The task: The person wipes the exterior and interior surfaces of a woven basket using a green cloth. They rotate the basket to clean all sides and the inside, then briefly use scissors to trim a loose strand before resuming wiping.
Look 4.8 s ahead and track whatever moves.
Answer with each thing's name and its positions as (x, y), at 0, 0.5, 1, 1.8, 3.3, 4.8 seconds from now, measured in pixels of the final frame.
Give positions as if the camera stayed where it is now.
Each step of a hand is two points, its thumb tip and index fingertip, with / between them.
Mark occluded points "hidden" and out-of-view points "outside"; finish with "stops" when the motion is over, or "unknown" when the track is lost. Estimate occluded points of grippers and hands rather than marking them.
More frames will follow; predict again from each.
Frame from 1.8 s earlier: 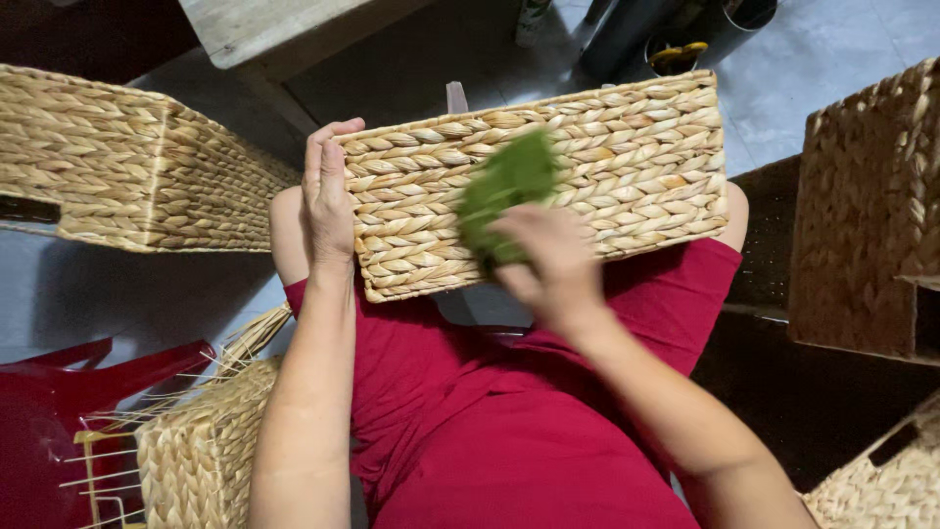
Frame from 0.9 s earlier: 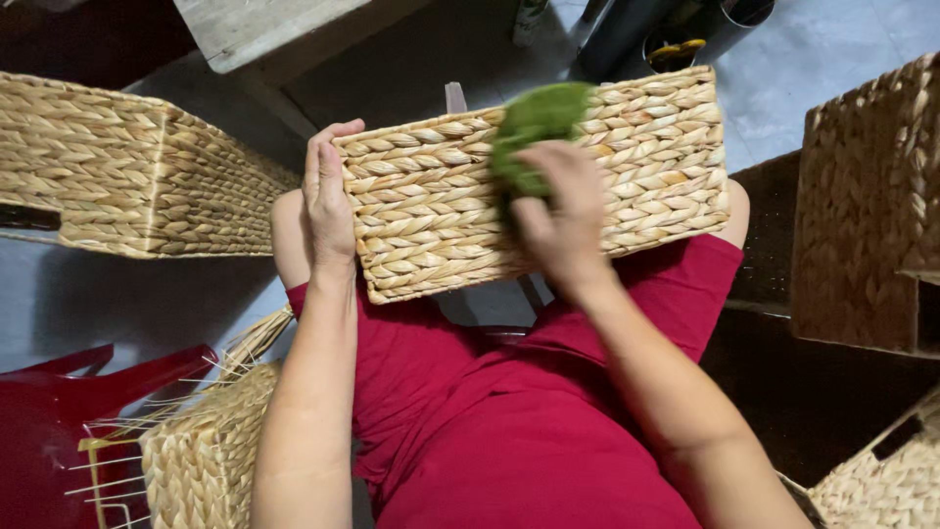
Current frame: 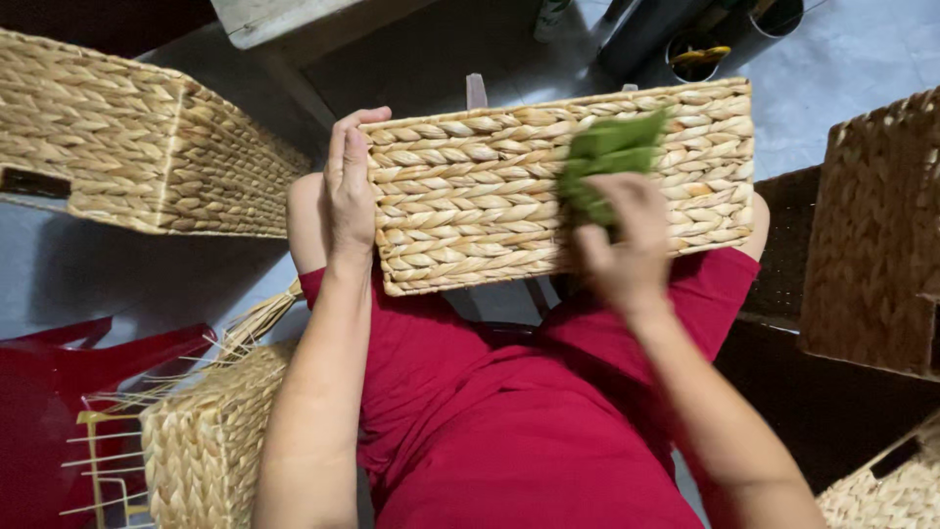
woven rectangular basket: (558, 187) (548, 181) (534, 180) (617, 160) (585, 216) (590, 210)
green cloth: (609, 169) (525, 191) (688, 205) (842, 218) (726, 181) (735, 203)
left hand: (348, 133)/(379, 121) (349, 125)/(371, 120) (620, 75)/(619, 61) outside/(698, 52) (425, 113)/(425, 157) (421, 108)/(426, 159)
right hand: (594, 227)/(595, 185) (551, 236)/(549, 194) (721, 222)/(734, 192) (893, 244)/(874, 201) (694, 237)/(700, 209) (727, 242)/(756, 207)

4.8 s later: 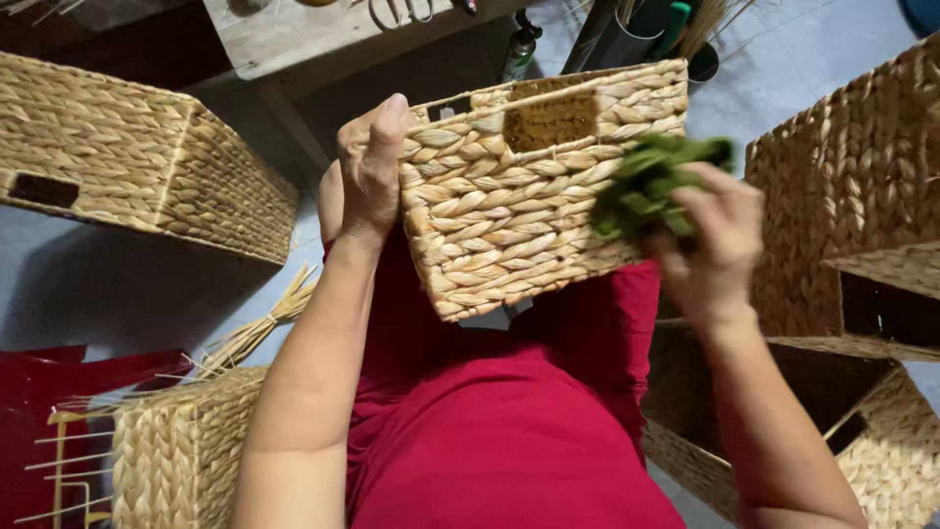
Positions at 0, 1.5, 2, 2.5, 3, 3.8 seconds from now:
green cloth: (656, 188) (447, 212) (614, 170) (508, 199) (500, 188) (584, 141)
right hand: (656, 223)/(670, 188) (450, 281)/(431, 252) (570, 213)/(577, 191) (524, 240)/(506, 214) (470, 240)/(478, 216) (530, 188)/(543, 167)

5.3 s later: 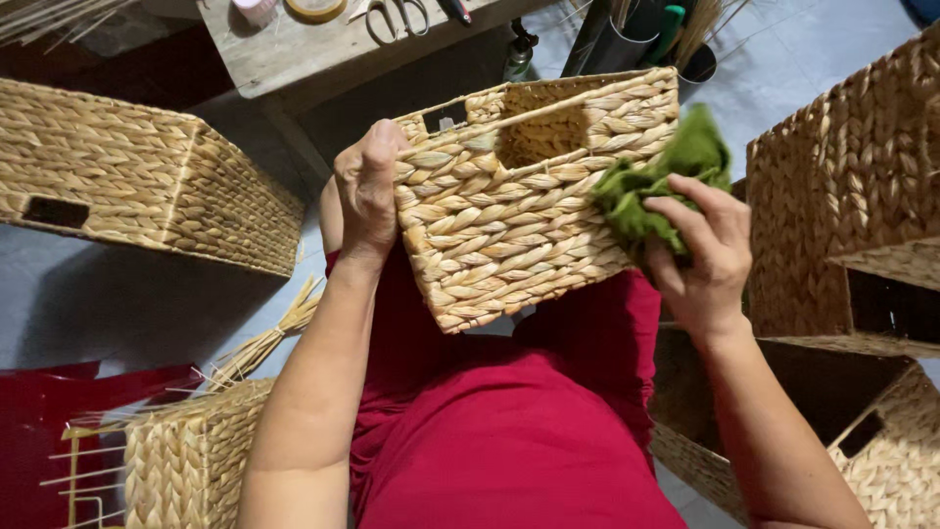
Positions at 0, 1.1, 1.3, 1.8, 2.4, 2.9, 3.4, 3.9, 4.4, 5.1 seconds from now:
woven rectangular basket: (532, 198) (527, 200) (524, 189) (505, 205) (472, 217) (549, 195) (535, 202) stops
green cloth: (664, 188) (550, 239) (447, 264) (651, 227) (702, 229) (747, 240) (623, 188) (532, 152) (438, 173) (599, 192)
left hand: (383, 128)/(396, 166) (381, 132)/(404, 162) (384, 123)/(403, 152) (645, 115)/(616, 90) (537, 27)/(511, 74) (399, 55)/(395, 97) (390, 121)/(407, 133) (381, 127)/(397, 142) (380, 125)/(394, 140) (388, 125)/(401, 140)
right hand: (646, 234)/(644, 199) (540, 291)/(542, 261) (455, 322)/(446, 295) (674, 231)/(683, 208) (751, 224)/(749, 200) (784, 220)/(768, 203) (646, 174)/(640, 154) (551, 200)/(538, 160) (445, 225)/(433, 197) (582, 250)/(579, 212)

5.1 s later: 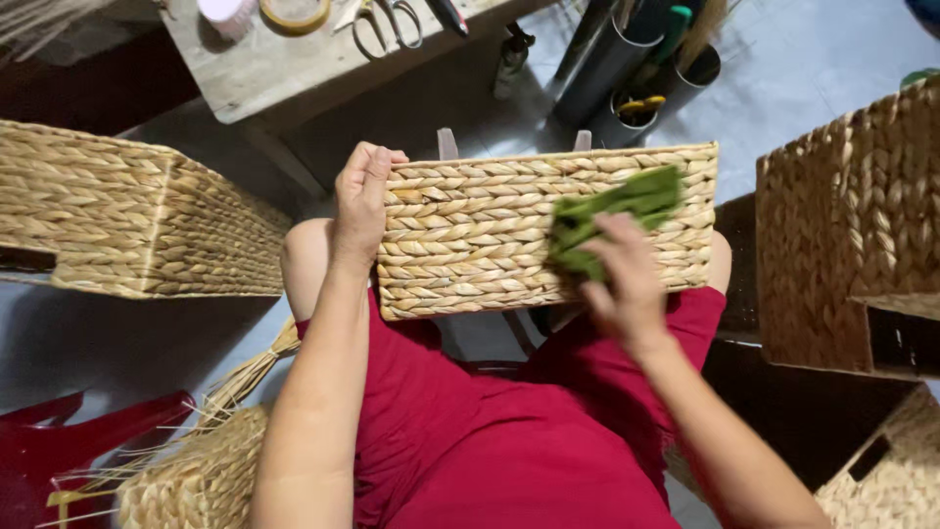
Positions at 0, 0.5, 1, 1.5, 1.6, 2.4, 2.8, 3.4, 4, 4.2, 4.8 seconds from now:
green cloth: (609, 220) (456, 250) (539, 200) (542, 185) (631, 170) (550, 174) (593, 157) (602, 177) (409, 224) (459, 225) (473, 210)
left hand: (383, 151)/(396, 166) (376, 155)/(392, 167) (363, 153)/(393, 162) (355, 158)/(388, 159) (359, 157)/(391, 160) (358, 156)/(396, 159) (365, 152)/(397, 156) (364, 155)/(393, 159) (379, 154)/(386, 154) stops
right hand: (591, 279)/(589, 243) (480, 295)/(471, 269) (533, 242)/(526, 213) (566, 212)/(559, 174) (637, 192)/(641, 153) (574, 196)/(566, 153) (571, 198)/(567, 158) (628, 213)/(618, 169) (404, 291)/(384, 257) (485, 281)/(470, 254) (464, 279)/(445, 239)

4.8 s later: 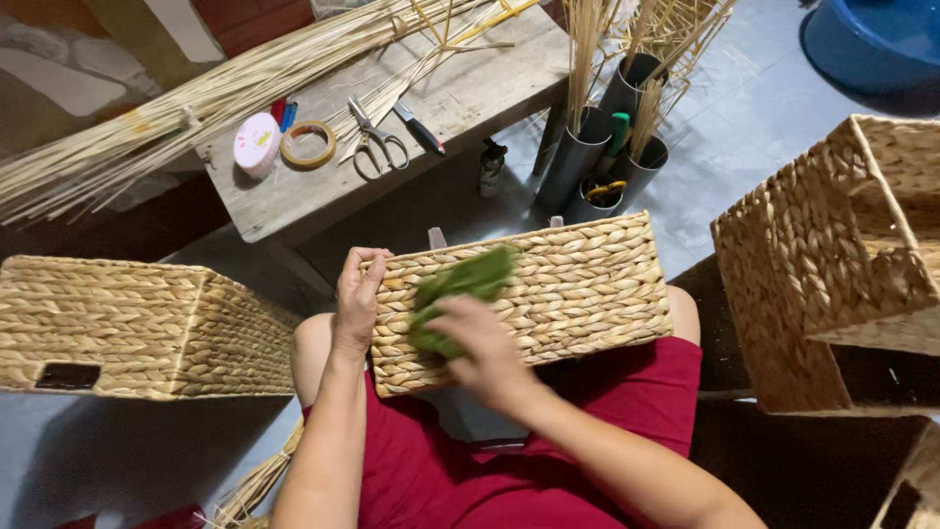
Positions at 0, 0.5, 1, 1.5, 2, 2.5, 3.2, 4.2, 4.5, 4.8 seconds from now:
green cloth: (458, 297) (579, 264) (413, 275) (582, 264) (520, 276) (432, 324) (524, 273) (423, 349) (468, 354) (647, 304)
left hand: (379, 256)/(385, 258) (381, 256)/(395, 260) (358, 255)/(386, 257) (373, 256)/(390, 259) (375, 262)/(387, 263) (375, 264)/(386, 265) (363, 257)/(390, 265) stops
right hand: (457, 359)/(435, 324) (595, 276)/(592, 244) (397, 329)/(385, 297) (605, 255)/(605, 235) (536, 288)/(531, 245) (433, 359)/(413, 314) (520, 282)/(520, 262) (430, 378)/(417, 352) (482, 374)/(466, 343) (649, 319)/(647, 287)

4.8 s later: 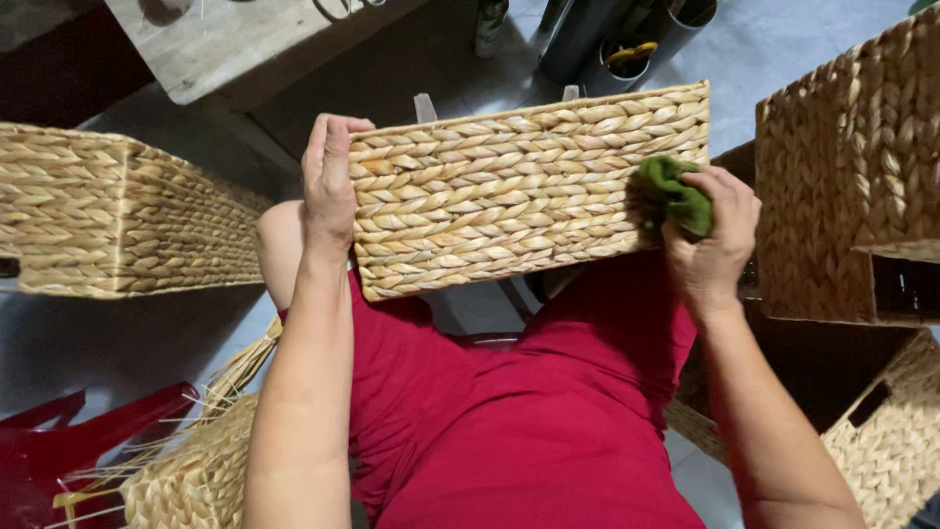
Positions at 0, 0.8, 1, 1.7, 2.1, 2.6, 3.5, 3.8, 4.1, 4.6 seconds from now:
woven rectangular basket: (529, 190) (527, 188) (527, 189) (524, 186) (508, 191) (520, 183) stops
green cloth: (673, 195) (676, 184) (703, 172) (580, 137) (652, 134) (650, 149) stops
metal scissors: (347, 6) (347, 6) (347, 6) (347, 6) (347, 6) (347, 6) (429, 119) (472, 178) (525, 252) (631, 273)
left hand: (332, 122)/(363, 137) (329, 126)/(358, 138) (327, 126)/(358, 140) (313, 133)/(352, 141) (290, 98)/(317, 108) (357, 42)/(350, 38) unknown
right hand: (672, 213)/(681, 175) (675, 197)/(682, 169) (700, 193)/(717, 158) (576, 146)/(590, 111) (636, 157)/(680, 99) (729, 169)/(737, 149) (753, 207)/(750, 202) (731, 248)/(724, 238) (584, 336)/(565, 290) (633, 331)/(646, 287)

